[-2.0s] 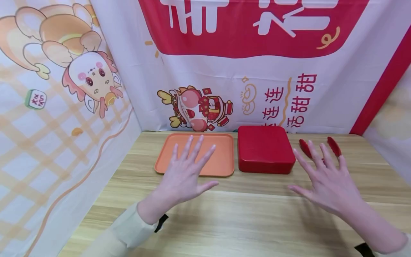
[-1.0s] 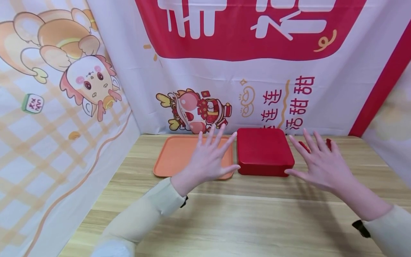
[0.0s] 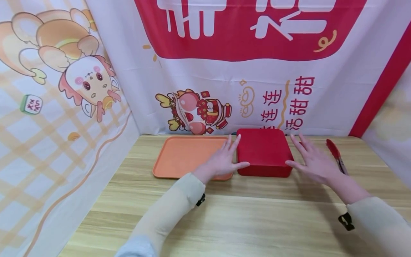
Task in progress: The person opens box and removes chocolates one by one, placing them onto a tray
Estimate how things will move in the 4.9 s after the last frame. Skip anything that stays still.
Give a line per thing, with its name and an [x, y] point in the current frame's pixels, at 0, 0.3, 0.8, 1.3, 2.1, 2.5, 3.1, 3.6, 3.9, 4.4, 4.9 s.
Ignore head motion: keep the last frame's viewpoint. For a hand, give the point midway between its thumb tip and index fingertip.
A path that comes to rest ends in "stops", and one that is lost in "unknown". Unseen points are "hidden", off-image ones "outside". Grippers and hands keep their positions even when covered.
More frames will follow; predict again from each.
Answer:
red square box lid: [264, 147] [264, 147] [264, 147] [263, 147] [263, 145] [263, 144] [262, 140] [266, 138] [269, 147] [269, 161] [272, 179]
left hand: [242, 149] [243, 150] [243, 151] [243, 154] [242, 154] [242, 153] [241, 145] [240, 140] [240, 146] [239, 161] [238, 177]
right hand: [286, 149] [284, 151] [282, 153] [278, 155] [278, 153] [278, 152] [279, 148] [286, 144] [290, 147] [293, 158] [294, 172]

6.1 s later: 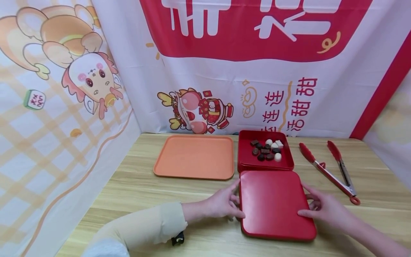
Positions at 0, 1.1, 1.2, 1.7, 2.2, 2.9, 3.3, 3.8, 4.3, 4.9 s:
left hand: [240, 194] [239, 195] [239, 195] [238, 195] [238, 195] [234, 183] [235, 164] [237, 149] [239, 153] [240, 154]
right hand: [295, 197] [292, 197] [292, 197] [291, 200] [291, 200] [297, 186] [303, 173] [319, 159] [328, 157] [329, 163]

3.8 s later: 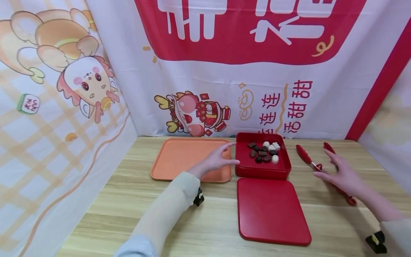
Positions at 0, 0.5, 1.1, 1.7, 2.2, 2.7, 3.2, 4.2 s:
red and steel tongs: [328, 171] [328, 171] [329, 170] [330, 170] [329, 166] [336, 156] [328, 152] [295, 147]
right hand: [315, 161] [325, 158] [326, 165] [328, 170] [326, 169] [335, 162] [330, 157] [297, 150]

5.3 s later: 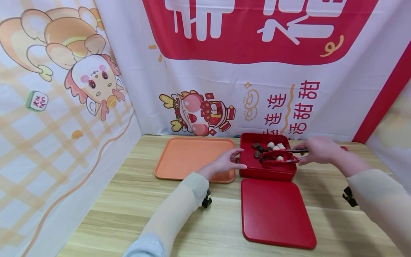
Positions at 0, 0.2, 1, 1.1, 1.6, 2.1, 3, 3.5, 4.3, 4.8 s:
red and steel tongs: [290, 156] [290, 156] [290, 156] [289, 155] [292, 151] [290, 146] [267, 140] [251, 141] [223, 144] [211, 146]
dark round chocolate: [262, 161] [262, 161] [261, 158] [261, 157] [263, 151] [261, 146] [238, 140] [224, 142] [200, 144] [189, 147]
left hand: [241, 157] [241, 157] [241, 157] [241, 157] [241, 157] [221, 152] [166, 155] [158, 163] stops
right hand: [291, 157] [289, 158] [288, 157] [289, 156] [289, 152] [289, 148] [268, 141] [251, 141] [222, 143] [211, 145]

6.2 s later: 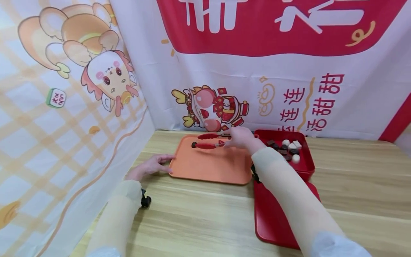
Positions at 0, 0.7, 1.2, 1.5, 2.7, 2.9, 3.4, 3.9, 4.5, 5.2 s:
red and steel tongs: [220, 141] [259, 131] [290, 138] [300, 136] [307, 137] [303, 136] [311, 135] [309, 136] [308, 136] [304, 139]
white round chocolate: [295, 158] [295, 158] [295, 158] [295, 158] [295, 158] [295, 158] [295, 158] [295, 158] [295, 158] [287, 158]
right hand: [220, 140] [259, 130] [290, 134] [303, 132] [307, 131] [306, 130] [314, 129] [311, 132] [310, 130] [307, 135]

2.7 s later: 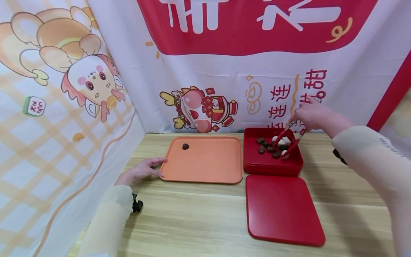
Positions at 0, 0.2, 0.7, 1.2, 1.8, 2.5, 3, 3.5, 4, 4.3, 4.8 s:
red and steel tongs: [294, 133] [291, 132] [298, 131] [295, 132] [295, 132] [291, 135] [292, 137] [293, 133] [282, 126] [266, 124] [243, 129]
white round chocolate: [284, 154] [284, 154] [284, 154] [284, 154] [284, 154] [275, 155] [276, 156] [275, 149] [259, 141] [243, 138] [220, 140]
right hand: [294, 127] [293, 126] [300, 125] [298, 128] [296, 126] [294, 131] [295, 134] [297, 129] [284, 122] [269, 122] [244, 128]

